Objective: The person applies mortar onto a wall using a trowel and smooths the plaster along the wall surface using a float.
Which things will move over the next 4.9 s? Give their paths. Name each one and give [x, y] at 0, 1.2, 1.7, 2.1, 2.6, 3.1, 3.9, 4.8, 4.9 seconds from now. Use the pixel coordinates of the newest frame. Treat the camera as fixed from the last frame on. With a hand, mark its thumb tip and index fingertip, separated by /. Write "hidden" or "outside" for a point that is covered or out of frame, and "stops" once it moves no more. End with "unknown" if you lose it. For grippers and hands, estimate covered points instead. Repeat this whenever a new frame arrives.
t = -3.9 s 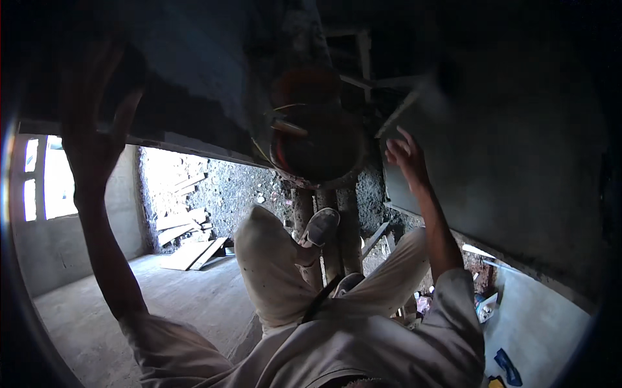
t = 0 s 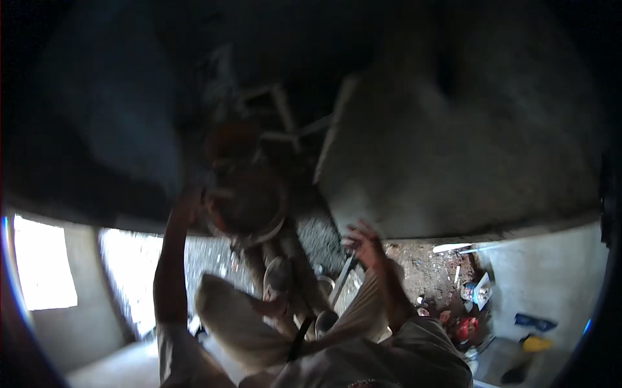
red mortar bucket with yellow handle: [247, 202] [257, 283] [249, 267] [256, 274] [246, 275] stops
trowel with wooden handle: [225, 195] [225, 195] [225, 195] [225, 195] [238, 277] [256, 286] [260, 294] [285, 264] [301, 266]
left hand: [210, 180]/[209, 189] [255, 299]/[251, 286] [264, 282]/[264, 290] [270, 296]/[276, 302] [222, 338]/[213, 333] outside outside outside outside
right hand: [359, 229]/[357, 217] outside outside [357, 387]/[358, 372] [240, 282]/[242, 276] [275, 297]/[276, 286] [280, 307]/[288, 307] [300, 287]/[308, 281] [307, 287]/[314, 282]

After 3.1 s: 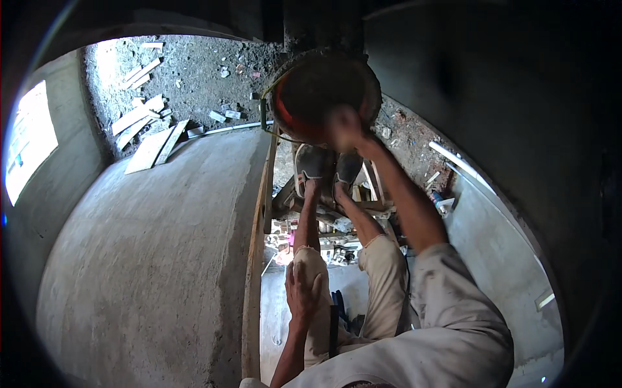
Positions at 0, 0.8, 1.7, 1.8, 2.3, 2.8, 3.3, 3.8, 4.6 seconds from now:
trowel with wooden handle: [337, 114] [337, 123] [366, 99] [383, 110] [330, 118] [347, 107] [350, 98] [331, 115] [340, 91]
left hand: [320, 275]/[301, 259] [321, 261]/[312, 249] [319, 258]/[312, 246] [324, 254]/[319, 242] [314, 260]/[307, 249] [316, 258]/[308, 248] [319, 258]/[312, 247] [318, 258]/[310, 247] [316, 262]/[308, 252]
right hand: [330, 125]/[334, 112] [327, 136]/[333, 138] [354, 122]/[362, 120] [359, 125]/[367, 122] [339, 127]/[344, 121] [348, 121]/[356, 112] [357, 117]/[364, 111] [351, 121]/[356, 111] [354, 108]/[349, 94]

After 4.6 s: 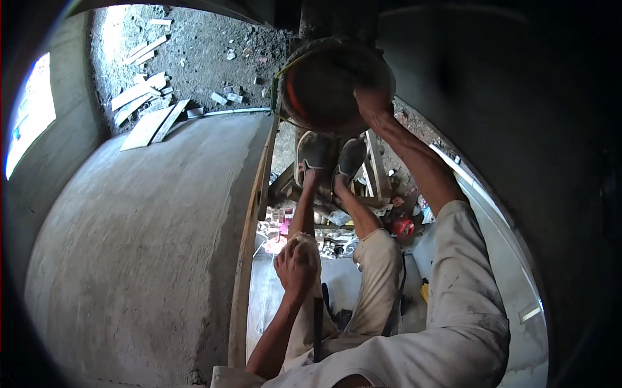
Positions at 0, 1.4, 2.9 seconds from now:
trowel with wooden handle: [358, 81] [371, 91] [363, 108]
right hand: [364, 102]/[361, 88] [371, 101]/[372, 94] [368, 116]/[373, 107]

